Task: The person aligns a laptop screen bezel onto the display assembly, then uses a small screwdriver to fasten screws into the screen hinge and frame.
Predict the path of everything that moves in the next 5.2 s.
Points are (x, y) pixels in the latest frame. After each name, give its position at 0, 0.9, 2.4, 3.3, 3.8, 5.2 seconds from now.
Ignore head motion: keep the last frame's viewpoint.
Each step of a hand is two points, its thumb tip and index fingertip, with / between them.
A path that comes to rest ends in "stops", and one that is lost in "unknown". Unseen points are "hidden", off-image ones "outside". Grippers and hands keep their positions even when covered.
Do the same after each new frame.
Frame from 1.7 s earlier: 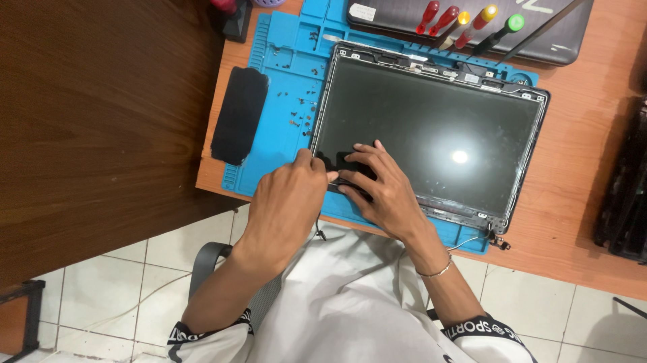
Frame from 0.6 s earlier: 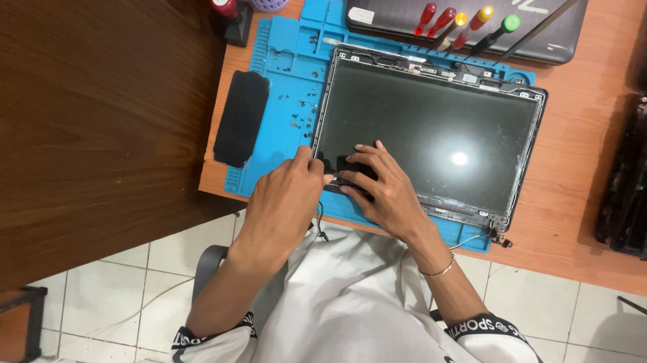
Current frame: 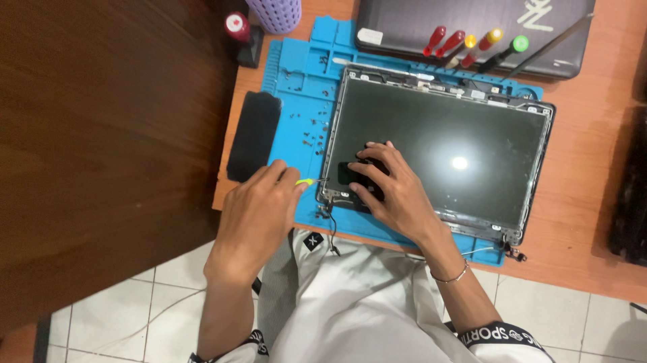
small neon green screwdriver: (304, 183) (268, 95) (302, 205) (308, 204) hidden hidden
left hand: (306, 188)/(293, 189) (260, 108)/(262, 87) (312, 202)/(304, 202) (315, 201)/(309, 202) (316, 208)/(322, 198) (335, 198)/(321, 203)
right hand: (354, 186)/(352, 166) (323, 103)/(299, 70) (347, 201)/(340, 182) stops

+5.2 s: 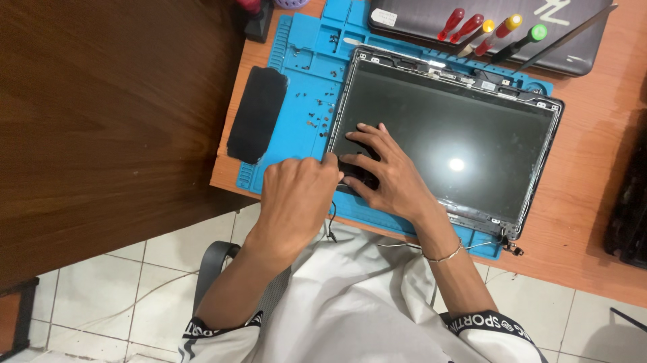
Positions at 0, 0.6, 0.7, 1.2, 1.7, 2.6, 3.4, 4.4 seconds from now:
left hand: (335, 176)/(320, 180) (310, 190)/(322, 171) (316, 186)/(323, 174) (314, 181)/(320, 171) (320, 176)/(317, 168) (313, 194)/(324, 176) (319, 193)/(324, 179) (310, 186)/(313, 173)

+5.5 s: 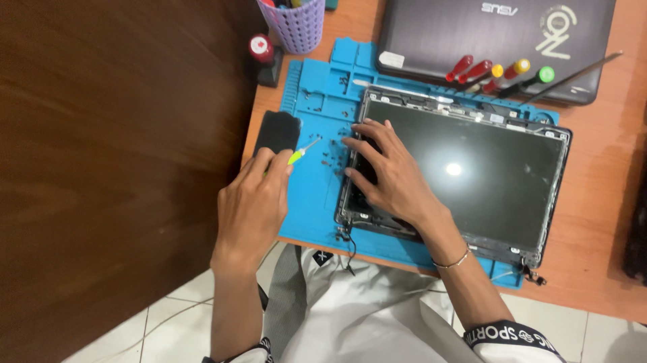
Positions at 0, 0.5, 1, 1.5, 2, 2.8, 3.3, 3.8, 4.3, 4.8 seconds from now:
small neon green screwdriver: (296, 156) (285, 127) (283, 125) (284, 138) (309, 202) (342, 224) hidden hidden hidden hidden
left hand: (290, 170)/(288, 157) (278, 143)/(278, 122) (274, 142)/(275, 121) (278, 153)/(277, 134) (316, 202)/(306, 201) (341, 230)/(335, 227) (345, 237)/(357, 218) (337, 230)/(342, 223) (335, 232)/(344, 225) (344, 228)/(352, 219)
right hand: (349, 174)/(345, 142) (318, 139)/(313, 100) (316, 134)/(307, 104) (326, 139)/(321, 106) (350, 181)/(343, 163) (368, 222)/(361, 204) (372, 221)/(361, 204) stops

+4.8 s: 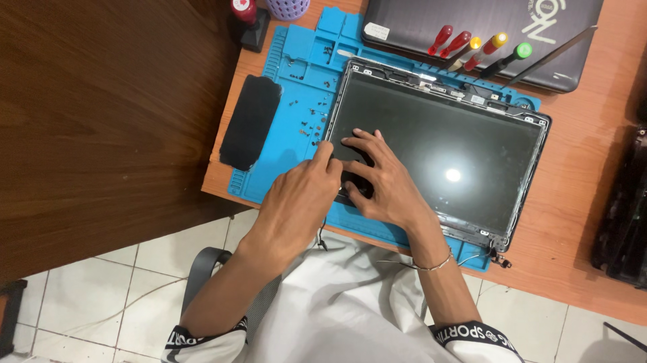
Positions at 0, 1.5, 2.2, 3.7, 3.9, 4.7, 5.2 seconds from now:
small neon green screwdriver: hidden hidden hidden (295, 166) (275, 131) (268, 96) (261, 99)
left hand: (316, 191)/(323, 181) (313, 190)/(315, 184) (323, 193)/(312, 190) (293, 174)/(284, 167) (263, 148)/(267, 128) (253, 120)/(263, 91) (247, 120)/(253, 94)
right hand: (348, 187)/(341, 169) (349, 185)/(339, 168) (349, 186)/(338, 169) (344, 177)/(336, 148) (337, 156)/(334, 117) (298, 109)/(292, 70) (301, 107)/(295, 66)

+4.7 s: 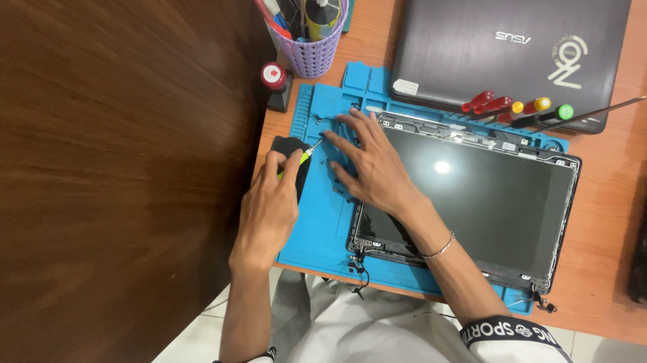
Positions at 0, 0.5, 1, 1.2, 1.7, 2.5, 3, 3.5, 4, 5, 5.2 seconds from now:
small neon green screwdriver: (303, 157) (297, 161) (306, 178) (329, 177) (435, 162) (587, 153) (606, 130) (607, 124) (597, 123) (580, 128) (573, 130)
left hand: (289, 182)/(297, 152) (284, 184)/(288, 156) (301, 187)/(296, 185) (321, 186)/(315, 183) (446, 169)/(441, 156) (592, 165)/(596, 147) (610, 141)/(608, 127) (611, 137)/(610, 122) (606, 132)/(594, 120) (595, 128)/(587, 114) (587, 124)/(585, 114)
right hand: (332, 166)/(325, 130) (335, 165)/(329, 127) (353, 173)/(352, 140) (373, 179)/(373, 147) (459, 191)/(473, 159) (549, 185)/(575, 150) (550, 167)/(569, 144) (544, 165)/(563, 142) (542, 165)/(559, 145) (537, 183)/(569, 152) (538, 183)/(570, 152)

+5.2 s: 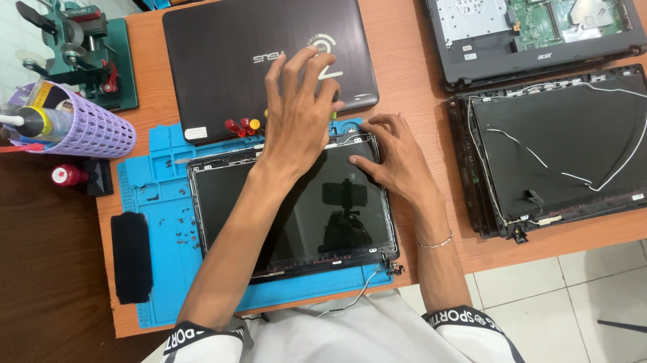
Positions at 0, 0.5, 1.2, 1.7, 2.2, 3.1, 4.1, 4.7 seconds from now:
small neon green screwdriver: (334, 113) (334, 112) (341, 113) (342, 188) (369, 247) (289, 239) (164, 264) (162, 264)
left hand: (341, 103)/(331, 97) (346, 101)/(332, 89) (352, 115)/(340, 107) (345, 173)/(335, 169) (372, 239)/(365, 231) (269, 255)/(266, 247) (159, 281)/(188, 284) (156, 281)/(190, 272)
right hand: (351, 162)/(362, 125) (351, 162)/(362, 128) (353, 165)/(364, 128) (362, 208)/(371, 165) (384, 240)/(391, 203) (383, 233)/(397, 197) (384, 220)/(395, 196) (380, 215)/(389, 190)

